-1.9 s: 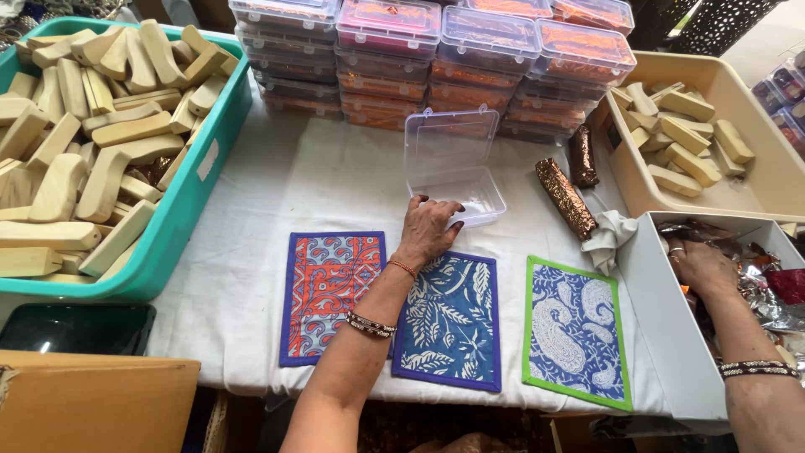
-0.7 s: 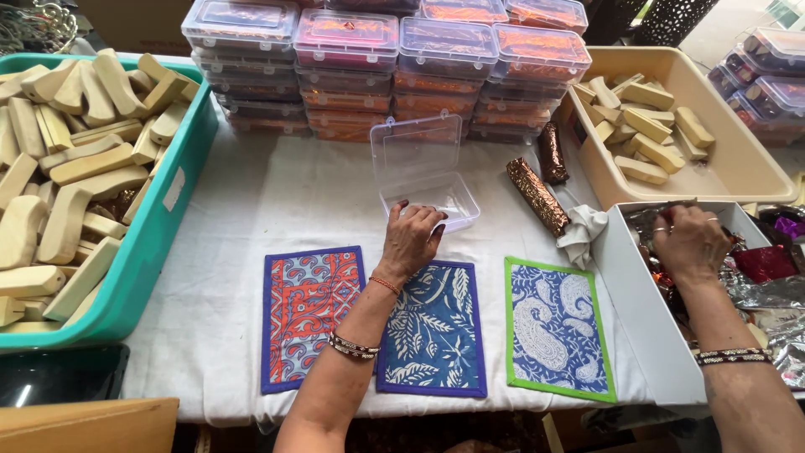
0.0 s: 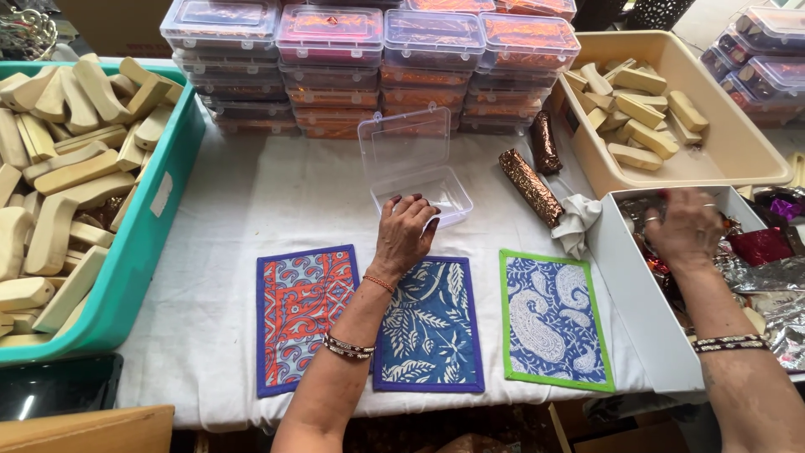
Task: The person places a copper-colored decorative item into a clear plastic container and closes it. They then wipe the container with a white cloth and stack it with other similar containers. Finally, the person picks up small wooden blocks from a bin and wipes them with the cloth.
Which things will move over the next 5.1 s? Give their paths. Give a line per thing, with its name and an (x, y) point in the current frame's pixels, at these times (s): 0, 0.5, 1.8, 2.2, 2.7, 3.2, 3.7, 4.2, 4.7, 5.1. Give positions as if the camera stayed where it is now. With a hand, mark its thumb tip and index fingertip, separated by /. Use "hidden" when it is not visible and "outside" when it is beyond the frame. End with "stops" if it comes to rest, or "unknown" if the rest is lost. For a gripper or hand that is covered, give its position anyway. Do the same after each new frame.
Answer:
copper foil-wrapped roll: (531, 187) (531, 187) (518, 184) (521, 180) (520, 179) (491, 179) (449, 207) (439, 210) (430, 204) (429, 205)
left hand: (436, 221)/(436, 210) (434, 224)/(435, 213) (431, 225)/(432, 213) (430, 226)/(434, 214) (418, 222)/(431, 216) (431, 218)/(429, 196) (434, 218)/(400, 163) (426, 211)/(420, 195) (409, 193)/(396, 182) (408, 195)/(407, 191)
right hand: (652, 207)/(670, 190) (629, 232)/(639, 224) (511, 185)/(514, 172) (515, 202)/(526, 179) (523, 200)/(536, 177) (510, 189)/(513, 181) (481, 203)/(469, 200) (472, 201)/(459, 201) (445, 231)/(448, 197) (455, 218)/(455, 194)

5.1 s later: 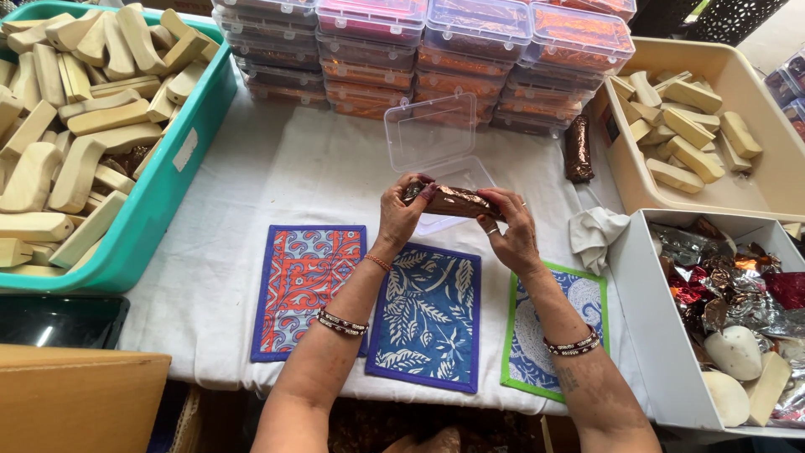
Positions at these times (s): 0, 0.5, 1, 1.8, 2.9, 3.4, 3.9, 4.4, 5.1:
clear plastic hinged container: (444, 174) (444, 174) (447, 179) (466, 198) (466, 203) (465, 200) stops
copper foil-wrapped roll: (453, 200) (465, 203) (474, 193) (464, 220) stops
left hand: (433, 186)/(432, 182) (455, 207)/(451, 192) (421, 193)/(407, 170) (427, 198)/(420, 176) stops
right hand: (477, 216)/(481, 192) (498, 203)/(496, 188) (501, 199)/(511, 182) (485, 216)/(489, 216) (530, 182)/(530, 184) (559, 169)/(597, 146) (563, 171)/(583, 154) (577, 176)/(580, 152) (582, 176)/(586, 157)

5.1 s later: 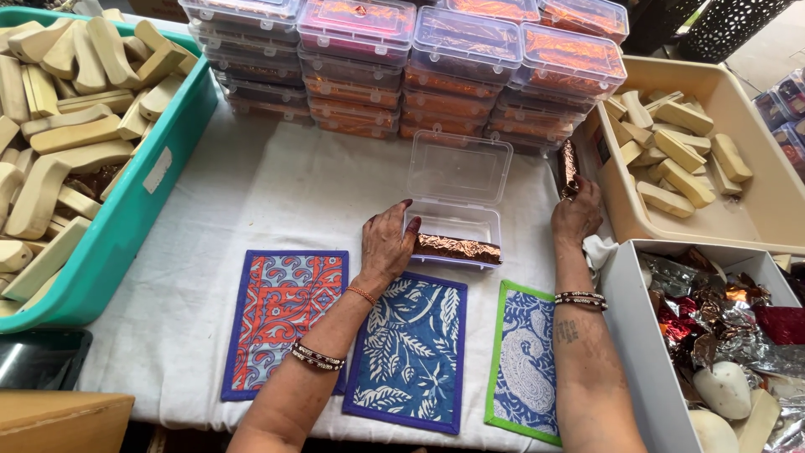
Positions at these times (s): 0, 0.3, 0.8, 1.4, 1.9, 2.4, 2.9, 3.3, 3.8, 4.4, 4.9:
dark copper foil-wrapped roll: (569, 170) (569, 170) (570, 169) (570, 168) (573, 172) (567, 177) (471, 242) (458, 256) (460, 253) (464, 246) (466, 254)
left hand: (417, 219)/(408, 201) (417, 219)/(408, 201) (415, 218)/(405, 198) (417, 218)/(405, 198) (417, 221)/(406, 198) (418, 218)/(402, 189) (442, 248)/(392, 176) (443, 260)/(435, 188) (442, 246)/(445, 235) (453, 255)/(441, 224) (435, 230)/(429, 225)
right hand: (574, 198)/(578, 180) (562, 190)/(577, 182) (558, 191)/(571, 177) (576, 188)/(586, 187) (568, 191)/(591, 179) (567, 196)/(587, 187) (511, 255)/(507, 234) (499, 264)/(494, 245) (497, 254)/(491, 237) (491, 261)/(497, 234) (486, 264)/(496, 237)

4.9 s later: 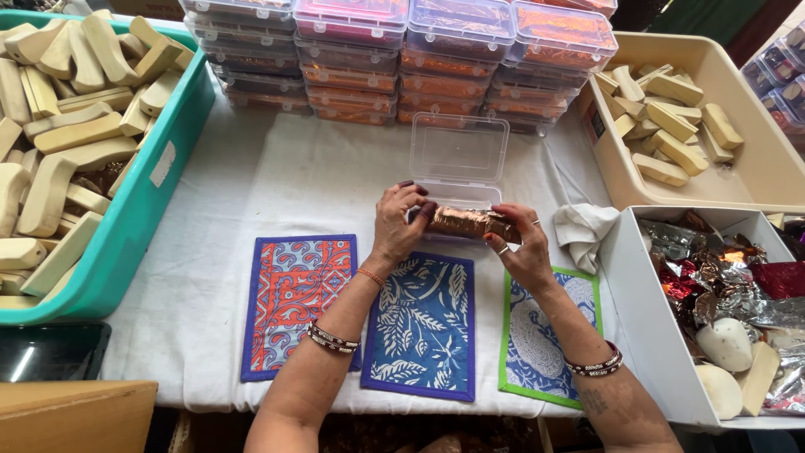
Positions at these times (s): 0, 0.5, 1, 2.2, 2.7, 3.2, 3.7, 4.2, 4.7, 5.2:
clear plastic hinged container: (458, 196) (459, 207) (468, 218) (470, 215) (466, 220) (470, 215) (468, 228) (469, 234) stops
dark copper foil-wrapped roll: (468, 223) (493, 204) (479, 217) (479, 213) (471, 219) stops
left hand: (434, 207)/(429, 204) (419, 213)/(408, 185) (423, 220)/(425, 189) (434, 205)/(428, 180) (424, 214)/(418, 201) (431, 205)/(423, 195) (436, 208)/(435, 185) (395, 182)/(435, 191) (436, 220)/(439, 194) (424, 202)/(429, 186)
right hand: (487, 237)/(494, 211) (518, 211)/(525, 197) (499, 218)/(509, 209) (512, 210)/(515, 214) (505, 222)/(501, 227) (518, 211)/(519, 194) (545, 204)/(519, 187) (569, 205)/(521, 198) (523, 206)/(507, 200) (515, 210)/(512, 195)

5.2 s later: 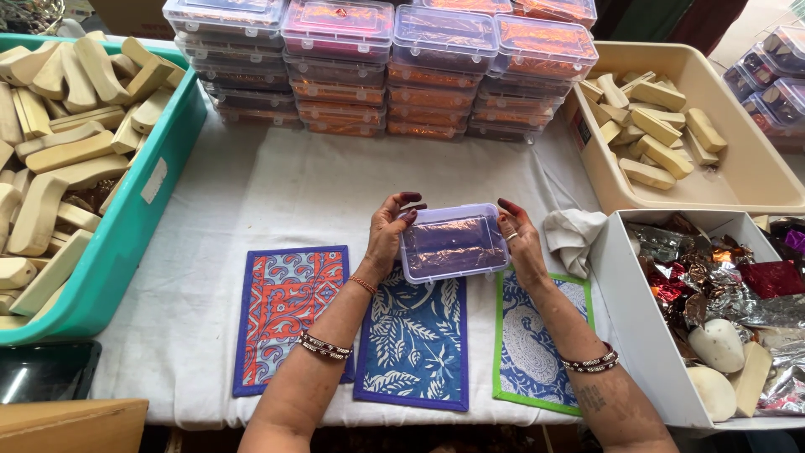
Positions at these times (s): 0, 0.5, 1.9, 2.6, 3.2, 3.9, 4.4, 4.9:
clear plastic hinged container: (454, 243) (448, 238) (464, 220) (456, 223) (471, 222) (441, 215) (456, 227) (446, 215)
white cloth: (572, 237) (572, 237) (557, 221) (490, 204) (441, 206) (490, 202) (488, 187) (489, 185)
left hand: (413, 211)/(418, 195) (406, 203)/(400, 183) (445, 237)/(401, 197) (452, 242)/(418, 196) (448, 240)/(418, 197) (424, 217)/(396, 184) (424, 223)/(412, 186) (413, 216)/(397, 183)
right hand: (504, 217)/(501, 202) (485, 229)/(489, 208) (555, 220)/(549, 201) (488, 218)/(485, 196) (439, 223)/(429, 200) (494, 201)/(492, 187) (515, 193)/(486, 188) (502, 197)/(478, 190)

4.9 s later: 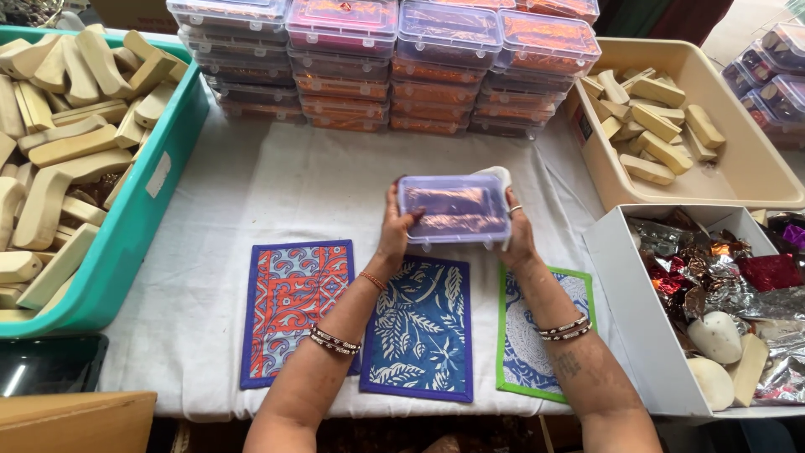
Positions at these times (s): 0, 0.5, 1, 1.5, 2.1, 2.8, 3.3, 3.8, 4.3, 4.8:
clear plastic hinged container: (454, 210) (435, 202) (456, 207) (443, 199) (466, 207) (434, 181) (463, 210) (448, 209) (453, 208) (466, 216)
white cloth: (498, 180) (488, 208) (506, 200) (494, 199) (507, 183) (480, 201) (500, 181) (478, 188) (491, 182) (506, 180)
left hand: (422, 210)/(405, 177) (404, 206)/(381, 177) (425, 214)/(414, 195) (415, 207)/(409, 191) (454, 234)/(427, 199) (440, 221)/(407, 187) (421, 204)/(409, 195) (436, 217)/(400, 185) (439, 220)/(408, 183) (434, 220)/(419, 179)
right hand: (510, 192)/(486, 186) (503, 193)/(476, 186) (522, 190)/(495, 182) (506, 194)/(488, 181) (511, 194)/(498, 176) (469, 210)/(471, 186) (512, 191)/(496, 190) (479, 203)/(483, 193) (491, 193)/(495, 173) (524, 185)/(493, 180)

